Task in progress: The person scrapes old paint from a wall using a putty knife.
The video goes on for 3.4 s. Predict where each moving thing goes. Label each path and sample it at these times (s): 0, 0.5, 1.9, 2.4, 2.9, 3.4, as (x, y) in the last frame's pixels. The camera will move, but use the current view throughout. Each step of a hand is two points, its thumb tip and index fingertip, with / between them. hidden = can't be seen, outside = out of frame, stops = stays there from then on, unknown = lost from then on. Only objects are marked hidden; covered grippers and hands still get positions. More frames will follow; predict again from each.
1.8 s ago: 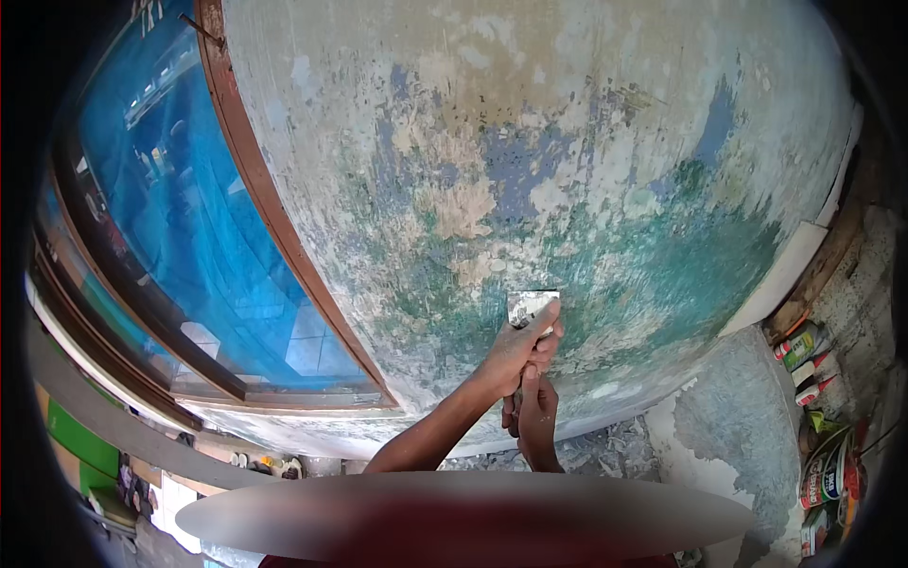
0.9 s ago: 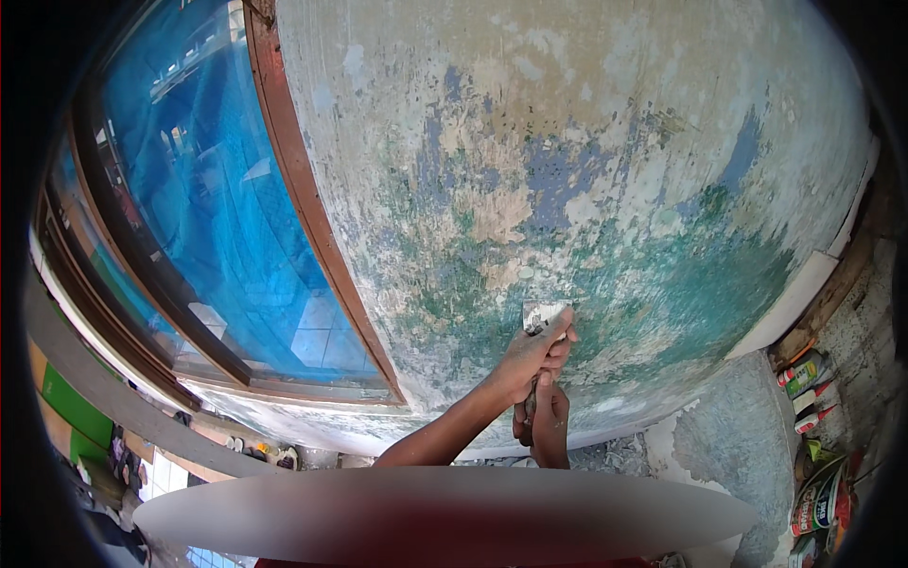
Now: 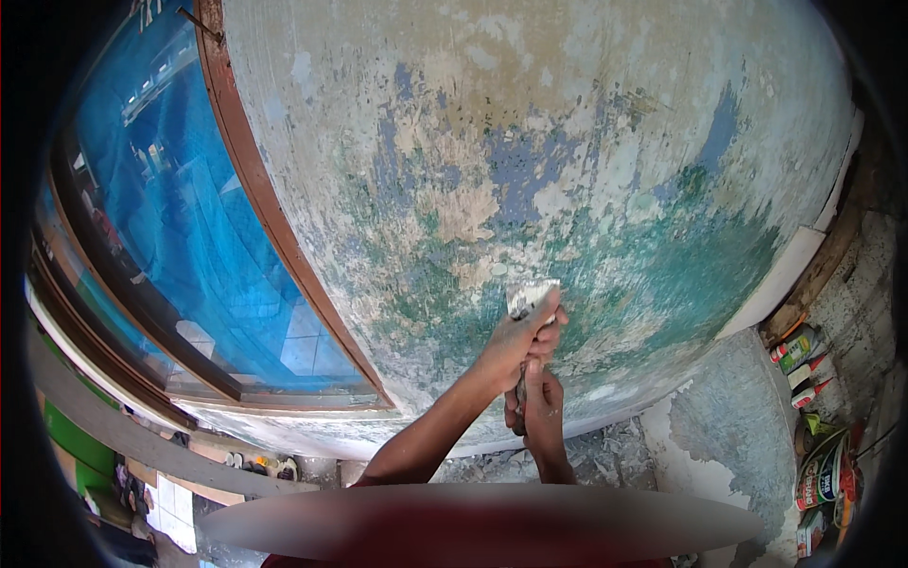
metal putty knife: (531, 318) (541, 378) (492, 345) (500, 335) (496, 349) (519, 341)
left hand: (552, 292)/(561, 323) (508, 366)/(533, 370) (505, 322)/(521, 327) (512, 309)/(535, 320) (503, 321)/(521, 333) (531, 306)/(548, 324)
right hand: (535, 363)/(519, 391) (533, 417)/(523, 423) (481, 403)/(484, 370) (484, 398)/(495, 355) (483, 410)/(494, 362) (503, 388)/(511, 372)

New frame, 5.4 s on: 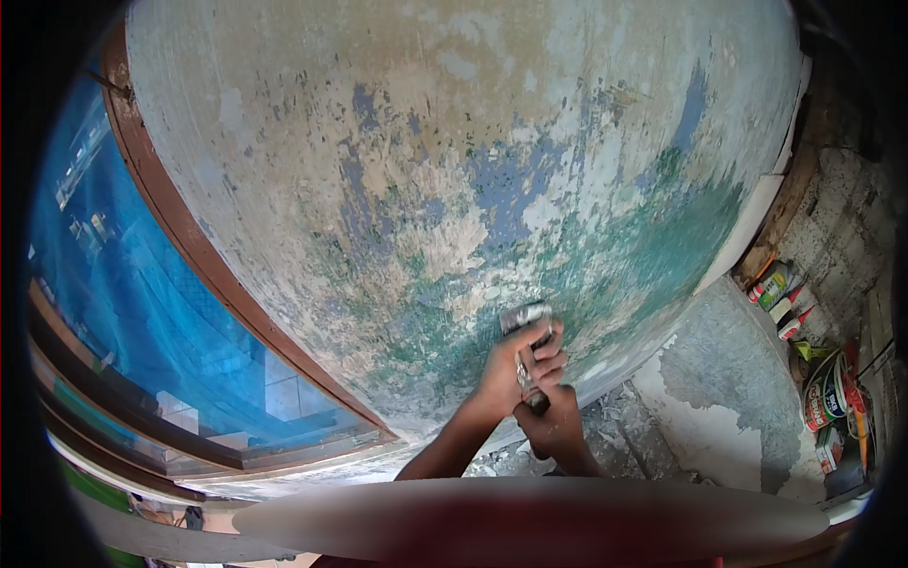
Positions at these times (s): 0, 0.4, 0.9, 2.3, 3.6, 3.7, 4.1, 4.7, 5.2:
left hand: (543, 324)/(560, 332) (548, 313)/(564, 323) (552, 322)/(567, 331) (557, 324)/(571, 334) (559, 328)/(572, 339) (561, 322)/(574, 332) (560, 313)/(574, 325) (552, 321)/(564, 333) (556, 315)/(566, 327)
right hand: (520, 404)/(528, 400) (524, 395)/(532, 390) (525, 404)/(533, 399) (527, 401)/(534, 394) (531, 403)/(532, 377) stops

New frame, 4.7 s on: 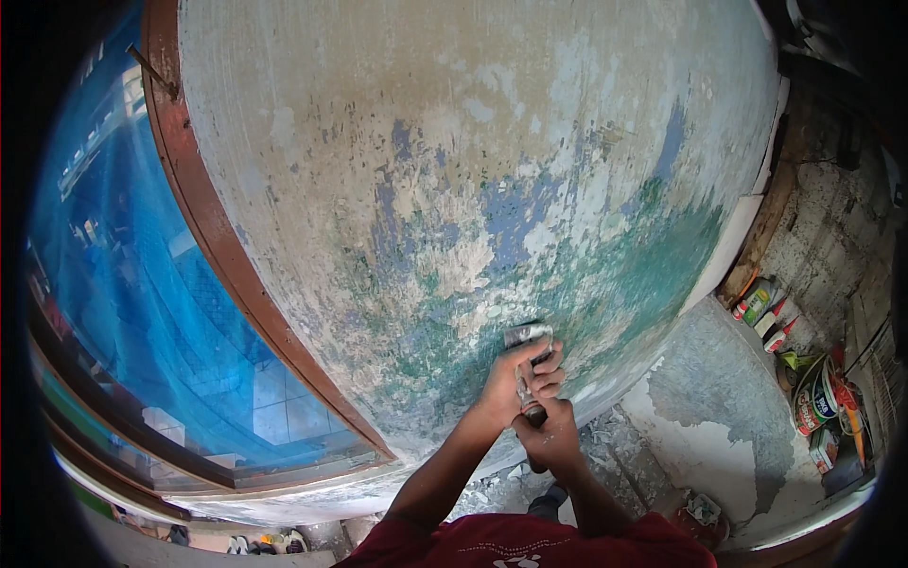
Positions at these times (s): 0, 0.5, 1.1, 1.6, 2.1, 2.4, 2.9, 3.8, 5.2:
right hand: (518, 417)/(524, 405) (520, 412)/(523, 398) (521, 417)/(525, 406) (512, 415)/(514, 377) (516, 411)/(518, 394) (519, 415)/(527, 409) (513, 411)/(515, 373) (505, 416)/(517, 363) (513, 413)/(518, 364)

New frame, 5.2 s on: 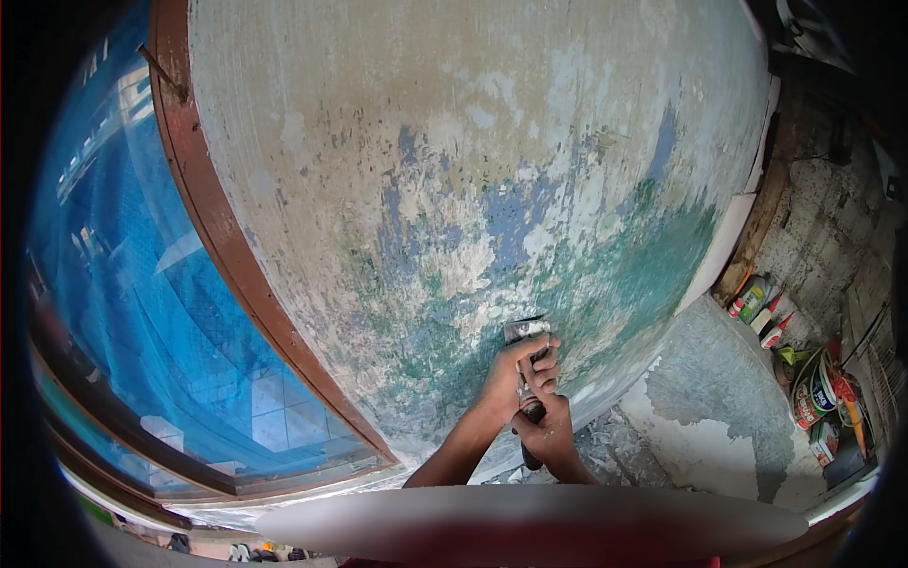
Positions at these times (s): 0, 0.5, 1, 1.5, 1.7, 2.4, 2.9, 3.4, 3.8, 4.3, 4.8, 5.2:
metal putty knife: (528, 378) (521, 384) (511, 389) (515, 384) (514, 385) (520, 388) (515, 388) (515, 394) (521, 390) (514, 392) (516, 384) (519, 385)
left hand: (543, 339)/(555, 346) (535, 345)/(548, 351) (526, 351)/(538, 357) (530, 349)/(544, 353) (529, 346)/(542, 353) (512, 346)/(546, 350) (496, 344)/(536, 360) (497, 346)/(535, 367) (503, 343)/(540, 365) (497, 349)/(535, 366) (497, 342)/(533, 359) (507, 343)/(536, 361)
right hand: (516, 414)/(519, 365) (512, 419)/(512, 373) (505, 425)/(503, 387) (508, 424)/(504, 385) (505, 422)/(504, 386) (513, 430)/(533, 387) (502, 428)/(508, 416) (499, 430)/(513, 406) (502, 430)/(511, 412) (501, 432)/(508, 420) (500, 431)/(505, 416) (506, 425)/(521, 389)

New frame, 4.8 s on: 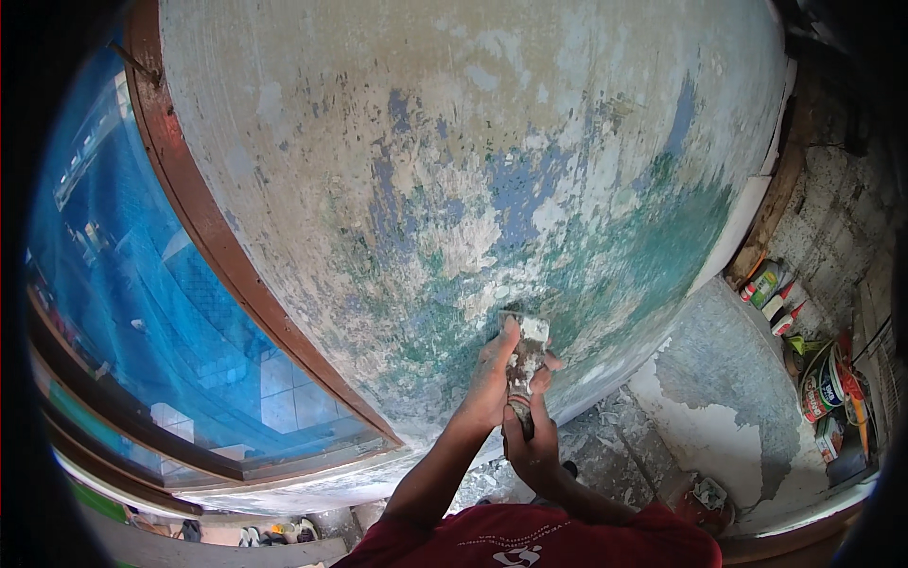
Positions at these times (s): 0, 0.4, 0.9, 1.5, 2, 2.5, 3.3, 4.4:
metal putty knife: (524, 368) (527, 369) (526, 369) (526, 365) (527, 361) (525, 352) (552, 344) (554, 315)
left hand: (504, 325)/(542, 342) (515, 325)/(545, 344) (518, 325)/(549, 348) (519, 327)/(547, 347) (520, 323)/(551, 344) (518, 313)/(547, 337) (548, 304)/(574, 323) (557, 278)/(575, 279)
right hand: (507, 417)/(512, 401) (513, 411)/(529, 372) (519, 409)/(514, 391) (517, 403)/(510, 382) (518, 404)/(515, 378) (518, 396)/(511, 380) (545, 386)/(539, 363) (557, 364)/(541, 347)

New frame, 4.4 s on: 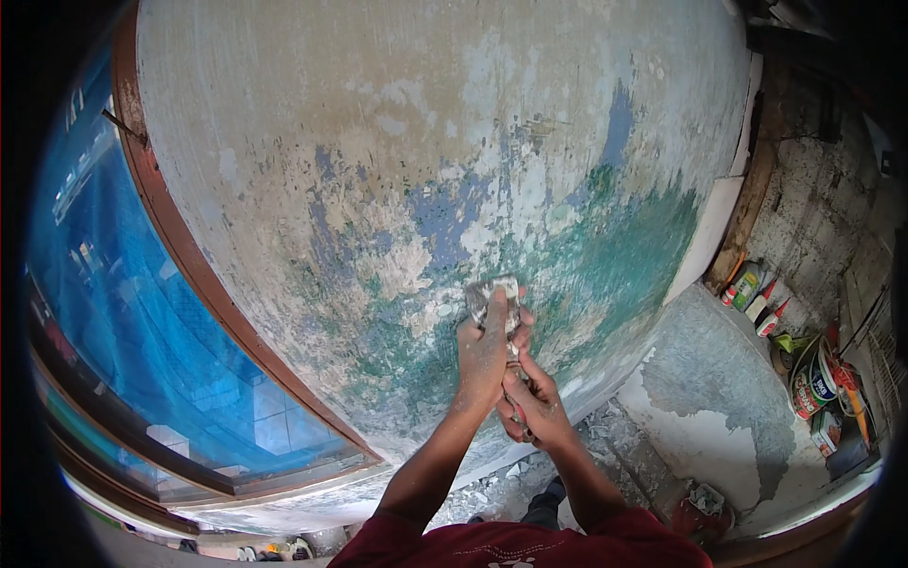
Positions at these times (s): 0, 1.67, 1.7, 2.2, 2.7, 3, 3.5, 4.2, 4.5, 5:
metal putty knife: (504, 329) (495, 329) (495, 332) (502, 348) (503, 354) (498, 337) (498, 343) (491, 350) (490, 343) (496, 339)
left hand: (500, 294)/(523, 294) (493, 298)/(516, 303) (492, 296)/(514, 301) (495, 309)/(520, 314) (499, 314)/(523, 318) (493, 297)/(517, 302) (490, 301)/(513, 303) (478, 306)/(508, 309) (480, 301)/(507, 306) (492, 295)/(516, 300)
right hand: (508, 376)/(495, 361) (501, 380)/(489, 378) (499, 378)/(487, 374) (506, 389)/(493, 382) (505, 392)/(493, 388) (501, 381)/(486, 379) (504, 383)/(490, 369) (500, 390)/(483, 372) (504, 380)/(481, 372) (510, 376)/(488, 367)

